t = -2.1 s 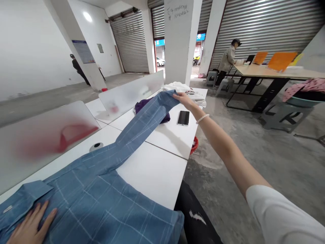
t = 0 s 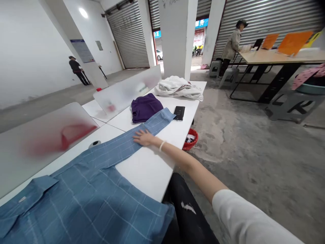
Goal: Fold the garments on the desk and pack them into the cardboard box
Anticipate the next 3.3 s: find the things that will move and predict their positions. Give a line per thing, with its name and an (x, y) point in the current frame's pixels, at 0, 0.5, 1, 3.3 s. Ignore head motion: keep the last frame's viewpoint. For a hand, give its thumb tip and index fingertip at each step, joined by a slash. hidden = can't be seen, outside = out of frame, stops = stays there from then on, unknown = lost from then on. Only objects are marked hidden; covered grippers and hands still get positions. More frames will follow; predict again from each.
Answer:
blue checked shirt: (81, 207) (71, 230) outside outside
right hand: (135, 142)/(133, 138) (98, 215)/(89, 203) (71, 237)/(74, 223) (32, 227)/(33, 225)

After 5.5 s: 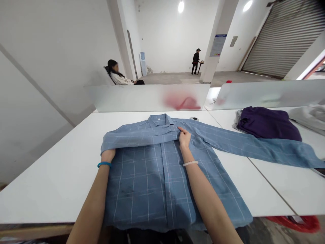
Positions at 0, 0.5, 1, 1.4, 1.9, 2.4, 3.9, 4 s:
blue checked shirt: (165, 166) (160, 162) (159, 157) (162, 154) (163, 157) (160, 162) (166, 163) (166, 162)
left hand: (119, 139)/(118, 135) (117, 148)/(120, 148) (140, 147)/(138, 140) (142, 148)/(141, 142) (142, 147)/(140, 141) (119, 136)/(126, 132) (130, 143)/(131, 137) (131, 141)/(132, 135)

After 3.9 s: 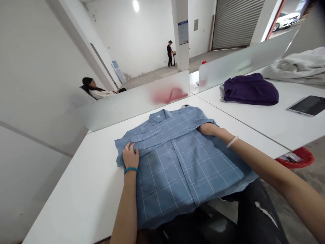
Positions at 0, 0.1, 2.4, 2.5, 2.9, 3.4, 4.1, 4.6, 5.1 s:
blue checked shirt: (175, 152) (175, 152) hidden (174, 148) (164, 140) (164, 144) (188, 164) (184, 163) (192, 163)
right hand: (197, 126)/(195, 125) (197, 131)/(196, 132) unknown

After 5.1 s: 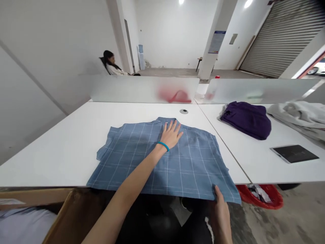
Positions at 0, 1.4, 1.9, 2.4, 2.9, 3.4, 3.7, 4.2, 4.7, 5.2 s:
blue checked shirt: (162, 159) (136, 151) (134, 152) (127, 153) (122, 149) (127, 156) (129, 162) (130, 164) (131, 166) (45, 192)
left hand: (181, 133)/(179, 124) (96, 146)/(111, 143) (111, 139)/(110, 132) (106, 144)/(106, 135) (156, 143)/(156, 133) (144, 133)/(143, 129) (118, 144)/(110, 138) (120, 141)/(114, 138) (121, 141)/(121, 137) outside
right hand: (214, 185)/(214, 183) (93, 173)/(100, 155) (86, 188)/(90, 167) (130, 196)/(131, 174) (133, 187)/(129, 176) (140, 195)/(131, 183) (160, 197)/(152, 194) (144, 195)/(142, 194) (146, 194)/(147, 188) (97, 193)/(100, 184)

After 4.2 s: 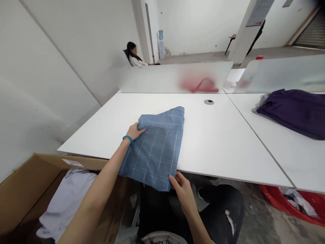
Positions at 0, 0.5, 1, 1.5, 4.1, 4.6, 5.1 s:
blue checked shirt: (155, 148) (156, 150) (99, 159) hidden hidden hidden hidden
purple shirt: (295, 113) (295, 113) hidden hidden (295, 108) (286, 104) (267, 70)
left hand: (145, 128)/(140, 124) (147, 127)/(146, 124) (65, 136)/(61, 125) unknown
right hand: (169, 175)/(166, 174) (171, 175)/(170, 170) (134, 165)/(134, 160) (96, 184)/(100, 182) (312, 127)/(306, 126) outside unknown

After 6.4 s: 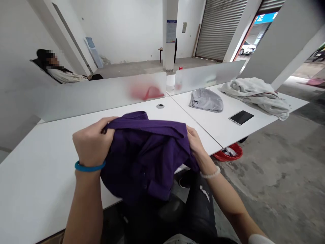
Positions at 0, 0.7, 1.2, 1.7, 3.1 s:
purple shirt: (146, 155) (151, 155) (153, 157) (154, 151) (133, 149)
left hand: (109, 120)/(112, 115) (137, 168)/(132, 157) (149, 142)/(152, 141) (161, 138)/(160, 135) (52, 81)/(37, 79)
right hand: (179, 126)/(173, 129) (163, 163)/(159, 157) (178, 184)/(178, 186) (173, 178)/(173, 179) (151, 56)/(156, 49)

